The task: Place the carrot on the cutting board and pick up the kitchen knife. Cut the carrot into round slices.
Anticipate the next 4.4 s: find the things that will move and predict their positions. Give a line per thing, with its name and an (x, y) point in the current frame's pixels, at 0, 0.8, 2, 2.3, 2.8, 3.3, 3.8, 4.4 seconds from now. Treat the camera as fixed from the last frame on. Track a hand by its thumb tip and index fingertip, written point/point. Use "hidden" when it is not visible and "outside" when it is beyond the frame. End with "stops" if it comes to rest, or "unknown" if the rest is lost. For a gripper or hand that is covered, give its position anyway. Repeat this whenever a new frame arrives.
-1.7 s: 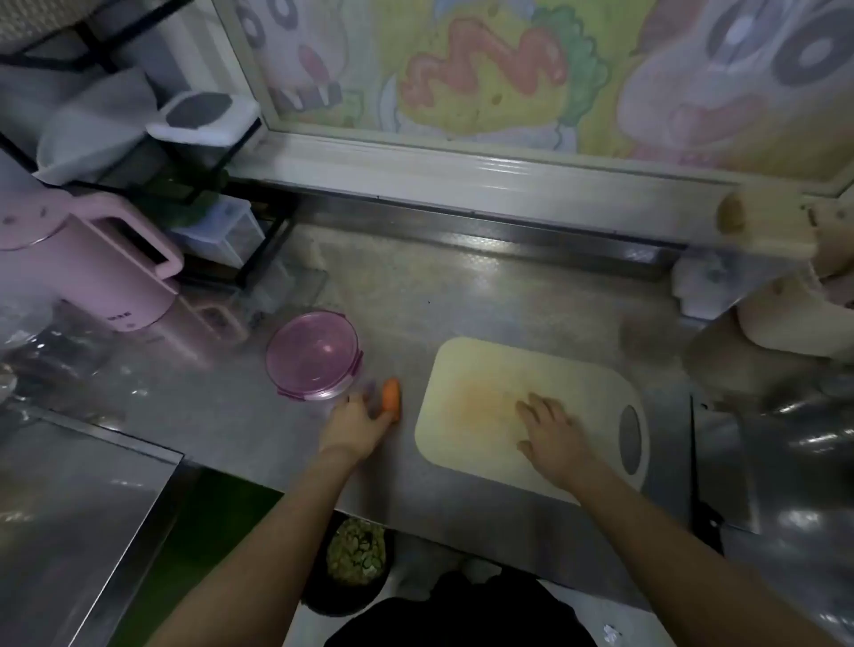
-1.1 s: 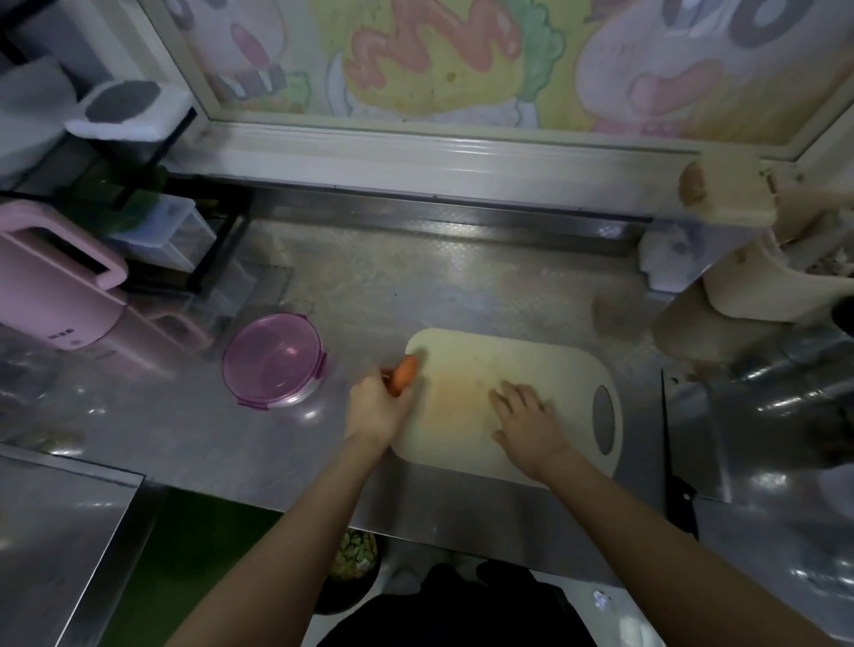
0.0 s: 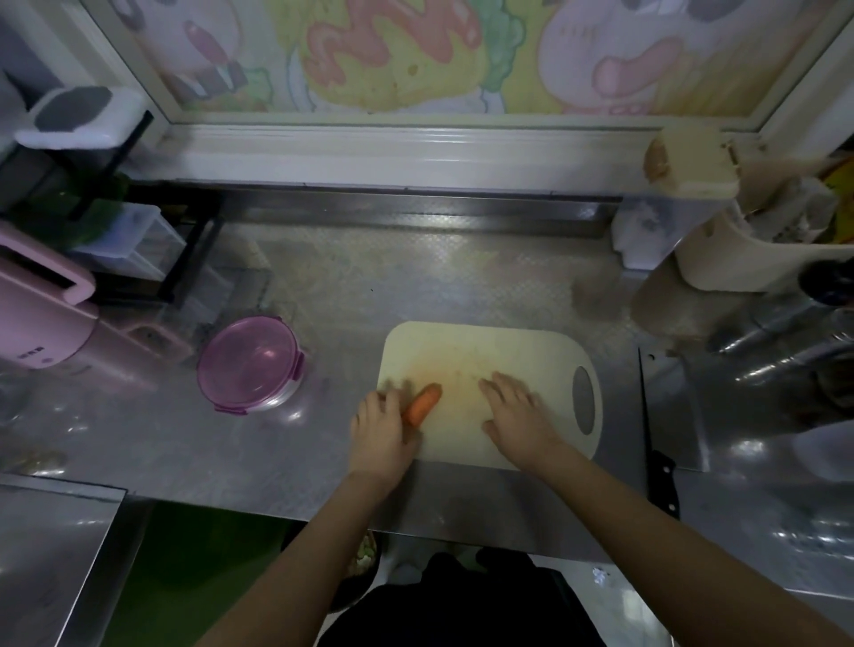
black-handled kitchen knife: (669, 422) (658, 414) (441, 376) (447, 382) (435, 374) (433, 363) (451, 374) (477, 356)
left hand: (412, 430)/(398, 394) (468, 463)/(485, 435) (430, 409)/(426, 399) (434, 404)/(426, 405) (429, 409)/(428, 400) (433, 412)/(426, 396) (400, 410)/(395, 402) (446, 382)/(432, 378)
right hand: (485, 415)/(481, 372) (654, 481)/(676, 478) (467, 410)/(486, 434) (480, 414)/(495, 440) (467, 422)/(486, 441) (463, 406)/(481, 430) (469, 404)/(496, 436) (492, 389)/(508, 430)

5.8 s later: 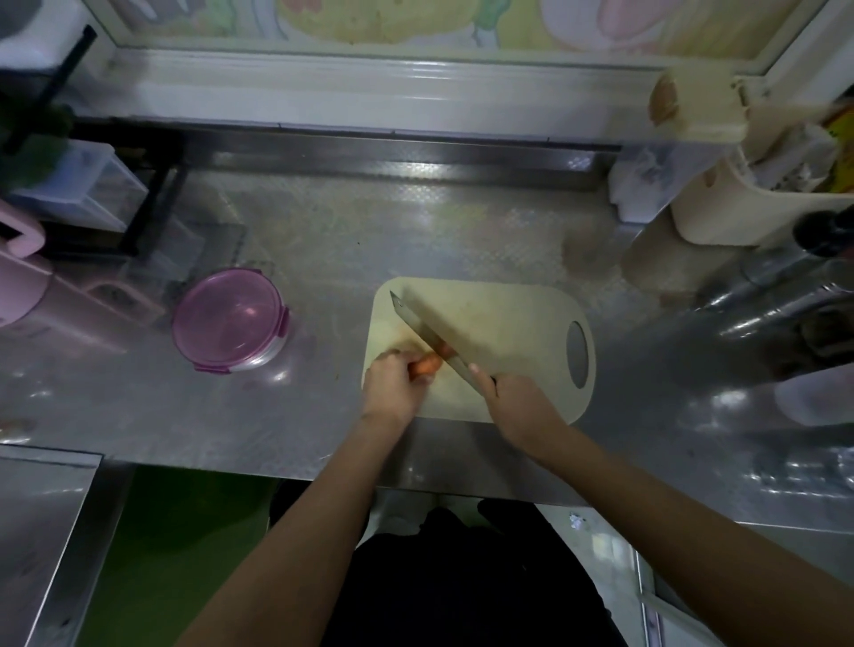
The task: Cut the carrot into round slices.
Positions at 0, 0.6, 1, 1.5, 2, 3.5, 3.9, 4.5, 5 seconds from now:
black-handled kitchen knife: (435, 343) (439, 342) (444, 345) (421, 330) (426, 319) (416, 331) (421, 328) (425, 334) (426, 337)
right hand: (472, 363)/(491, 408) (480, 364)/(486, 387) (487, 348)/(506, 390) (449, 352)/(463, 391) (455, 337)/(461, 377) (463, 355)/(464, 337) (454, 347)/(465, 386) (460, 351)/(485, 396) (461, 357)/(482, 398)

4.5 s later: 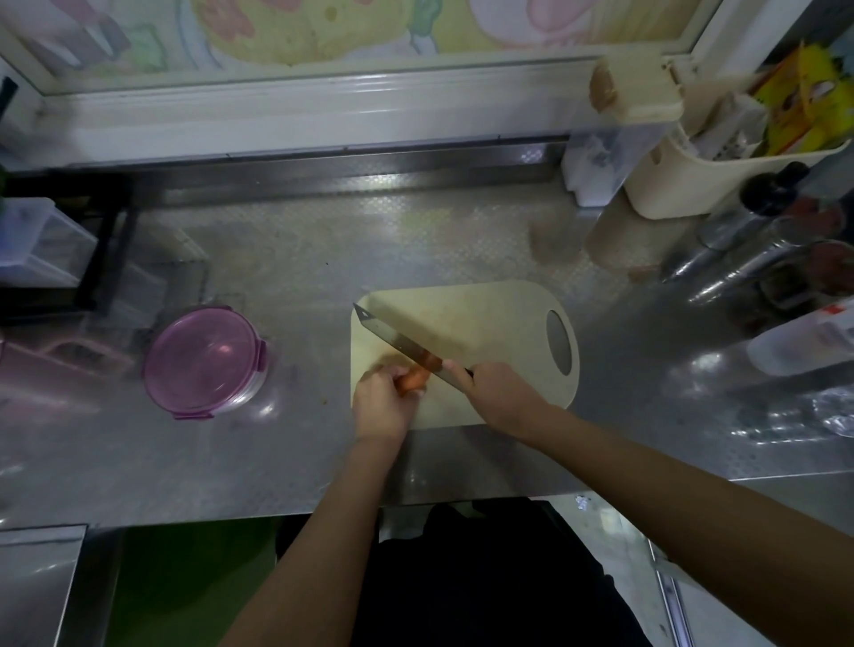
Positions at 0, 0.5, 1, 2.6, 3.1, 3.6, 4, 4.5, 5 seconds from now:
right hand: (445, 359)/(476, 399) (447, 364)/(473, 401) (448, 365)/(452, 348) (446, 365)/(482, 399) (444, 369)/(480, 403) (434, 368)/(460, 401) (427, 366)/(454, 398) (436, 358)/(453, 396) (439, 357)/(462, 402)

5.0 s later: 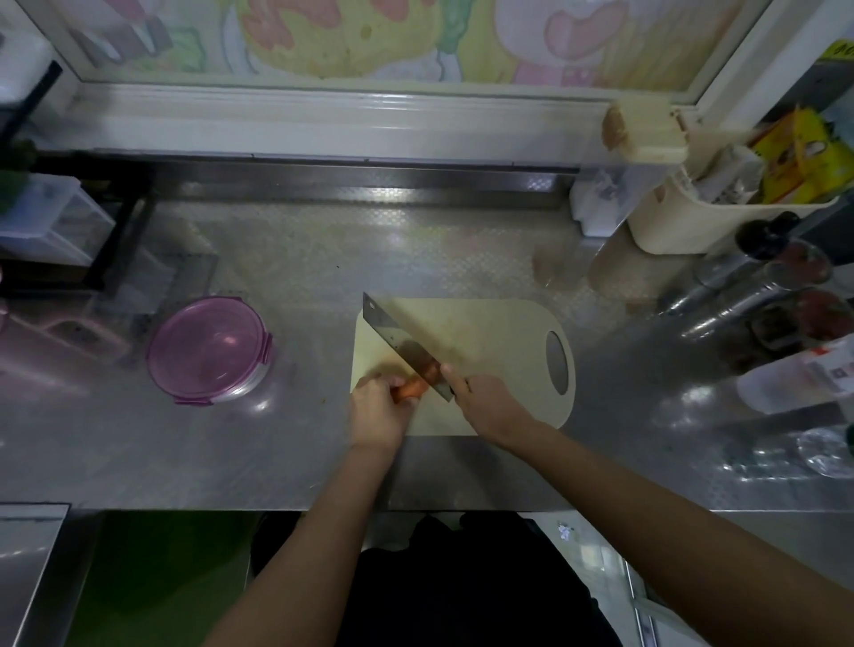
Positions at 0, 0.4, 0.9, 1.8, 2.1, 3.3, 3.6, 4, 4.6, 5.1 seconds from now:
right hand: (442, 364)/(461, 410) (450, 370)/(458, 409) (442, 373)/(456, 407) (426, 371)/(434, 394) (437, 356)/(445, 389) (441, 381)/(471, 420) (450, 381)/(456, 394) (453, 388)/(455, 393) (443, 372)/(471, 412) (446, 377)/(469, 413)

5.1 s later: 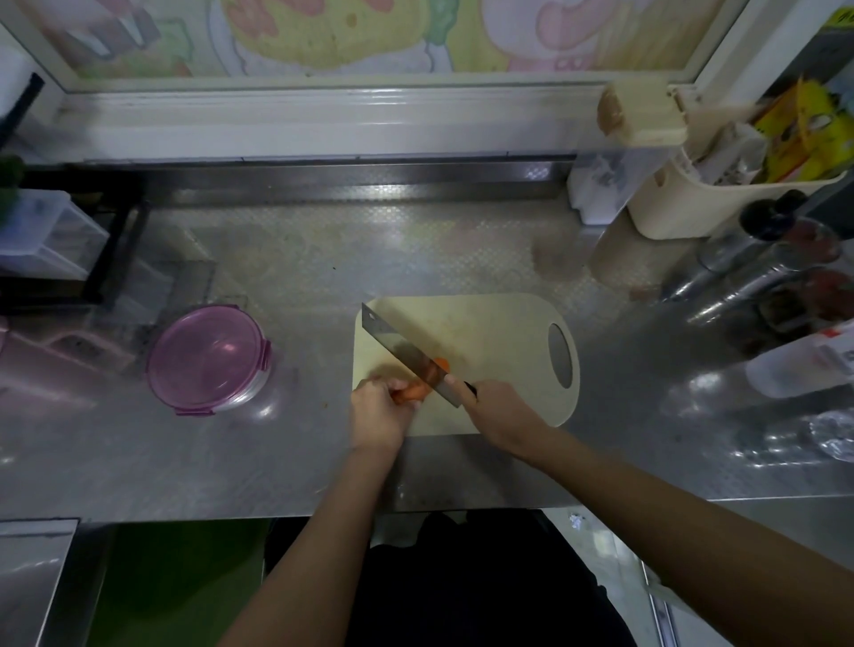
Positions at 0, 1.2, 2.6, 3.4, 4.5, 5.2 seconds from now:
black-handled kitchen knife: (408, 352) (389, 349) (409, 355) (401, 359) (412, 347) (410, 354)
right hand: (447, 376)/(472, 412) (424, 368)/(435, 391) (443, 378)/(476, 417) (460, 387)/(460, 372) (447, 364)/(470, 401) (448, 373)/(474, 416)

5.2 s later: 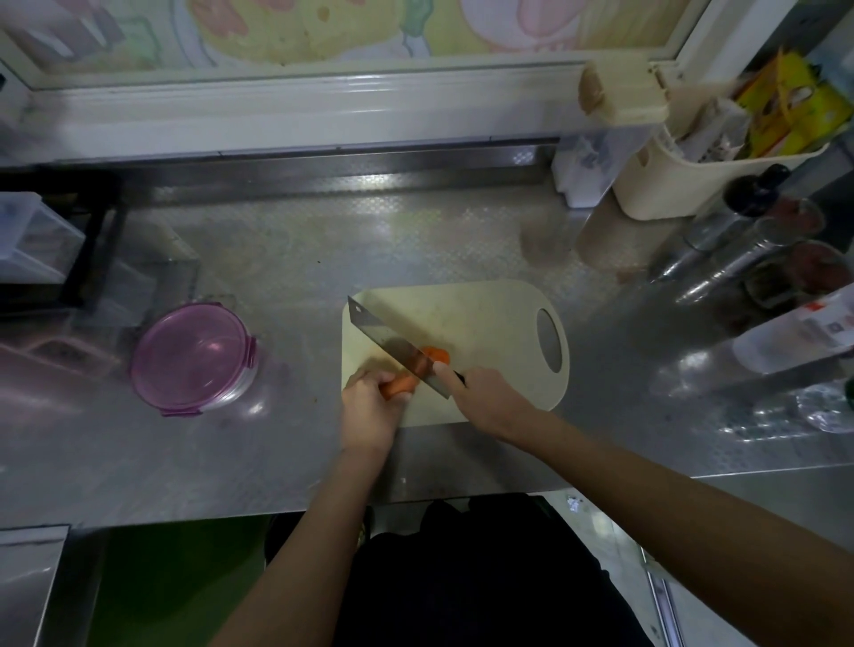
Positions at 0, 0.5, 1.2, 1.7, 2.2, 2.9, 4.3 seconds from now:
black-handled kitchen knife: (396, 345) (396, 349) (378, 350) (385, 345) (389, 336) (394, 361) (374, 355)
left hand: (409, 393)/(399, 381) (409, 393)/(399, 381) (410, 389)/(400, 382) (409, 390)/(401, 380) (416, 395)/(390, 362) (402, 399)/(396, 388) (404, 397)/(398, 384)
right hand: (436, 363)/(463, 404) (435, 363)/(458, 400) (416, 366)/(426, 376) (428, 364)/(433, 387) (430, 357)/(454, 397) (438, 377)/(466, 420) (418, 372)/(432, 392)

